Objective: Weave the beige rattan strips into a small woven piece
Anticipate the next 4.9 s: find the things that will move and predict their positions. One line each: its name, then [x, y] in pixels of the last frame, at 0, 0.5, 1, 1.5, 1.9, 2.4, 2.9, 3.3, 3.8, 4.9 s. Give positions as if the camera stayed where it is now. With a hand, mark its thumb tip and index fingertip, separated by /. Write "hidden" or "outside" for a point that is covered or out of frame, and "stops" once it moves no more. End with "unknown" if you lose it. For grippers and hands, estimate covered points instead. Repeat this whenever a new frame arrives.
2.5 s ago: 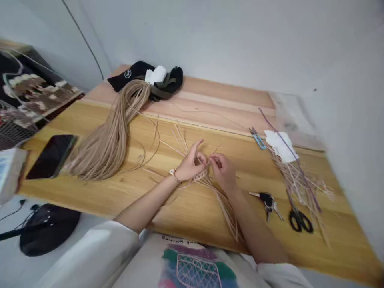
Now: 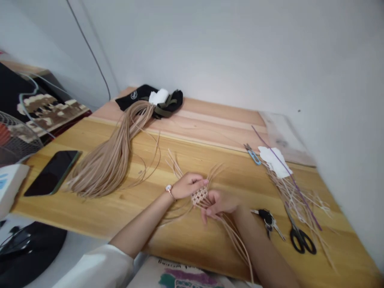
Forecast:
small woven rattan piece: [200, 195] [210, 183] [217, 174] [202, 179] [208, 179] [208, 180] [209, 184] [219, 185] stops
long beige rattan strips: [213, 128] [213, 128] [213, 128] [213, 128] [213, 128] [211, 130] [247, 130] [264, 121] [222, 197] [108, 215]
left hand: [209, 181]/[199, 191] [200, 171]/[195, 181] [197, 173]/[202, 176] [195, 163]/[209, 171] [189, 159]/[195, 157] [193, 172]/[196, 163] [202, 176]/[204, 180] [212, 185]/[213, 181] [155, 234]/[180, 224] [98, 170]/[104, 169]

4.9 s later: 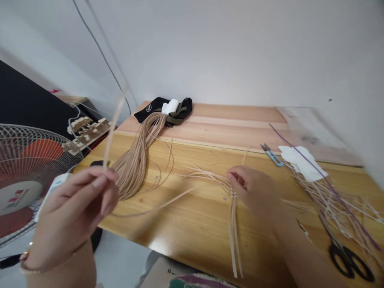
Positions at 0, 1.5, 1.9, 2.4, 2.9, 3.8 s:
long beige rattan strips: [129, 215] [167, 168] [173, 169] [175, 170] [172, 170] [173, 180]
left hand: [118, 176]/[124, 175] [181, 174]/[185, 177] [183, 175]/[186, 177] [184, 176]/[188, 179] [182, 179]/[188, 183] [175, 193]/[177, 201]
right hand: [230, 175]/[228, 178] [181, 145]/[176, 155] [180, 152]/[173, 158] [180, 152]/[173, 160] [176, 153]/[175, 166] [222, 145]/[229, 164]

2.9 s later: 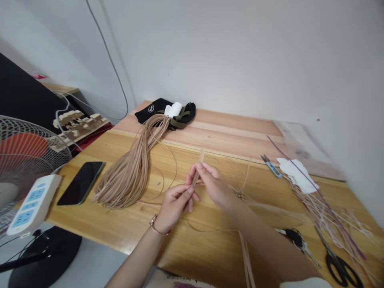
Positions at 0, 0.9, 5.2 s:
long beige rattan strips: [194, 182] [210, 197] hidden
left hand: [195, 189]/[199, 193] [185, 204]/[185, 212] [161, 192]/[164, 183]
right hand: [195, 163]/[190, 176] [249, 161]/[254, 180] unknown

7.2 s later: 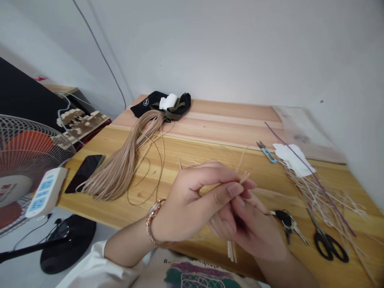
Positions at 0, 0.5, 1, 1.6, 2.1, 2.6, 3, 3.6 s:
long beige rattan strips: [241, 182] [236, 176] [243, 186] [257, 197] [258, 197] [256, 192] [249, 182] [246, 181]
left hand: [244, 187]/[257, 192] [242, 182]/[251, 185] [246, 192]/[253, 199] [254, 203]/[269, 199] [255, 208]/[274, 205] [255, 201]/[264, 205] [245, 186]/[256, 198] [244, 186]/[259, 178]
right hand: [231, 194]/[233, 232] [225, 186]/[224, 212] [258, 186]/[250, 176] [256, 200]/[257, 191] [261, 199]/[261, 196] [258, 193]/[263, 190] [259, 177]/[262, 172] [252, 179]/[238, 176]

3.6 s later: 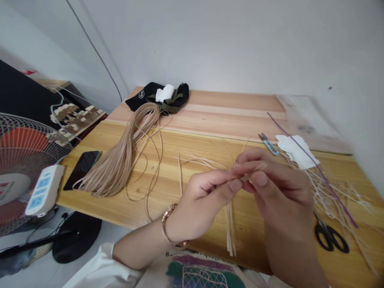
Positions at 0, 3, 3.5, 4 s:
long beige rattan strips: [246, 177] [269, 204] [265, 209] [258, 203]
left hand: [244, 182]/[262, 174] [202, 178]/[193, 179] [208, 186]/[197, 186] [222, 196]/[214, 193]
right hand: [253, 175]/[238, 172] outside unknown

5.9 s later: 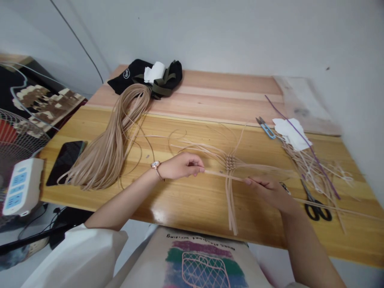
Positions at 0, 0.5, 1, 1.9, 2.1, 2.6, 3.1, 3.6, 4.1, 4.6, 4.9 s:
long beige rattan strips: [225, 176] [225, 175] [224, 173] [225, 152] [225, 150] [227, 154] [229, 155] [234, 159] [234, 160] [235, 162] [235, 163]
left hand: [205, 171]/[201, 174] [198, 170]/[199, 171] [196, 169]/[196, 170] [199, 153]/[199, 155] [200, 152]/[198, 155] [199, 161]/[215, 147] unknown
right hand: [245, 181]/[262, 190] [248, 180]/[266, 190] [248, 180]/[265, 189] [249, 150]/[269, 157] [249, 148]/[269, 154] [256, 147]/[277, 154] [262, 150]/[282, 159] [267, 156]/[290, 164] [267, 157]/[290, 163] [269, 159]/[293, 165] [269, 158]/[293, 166]

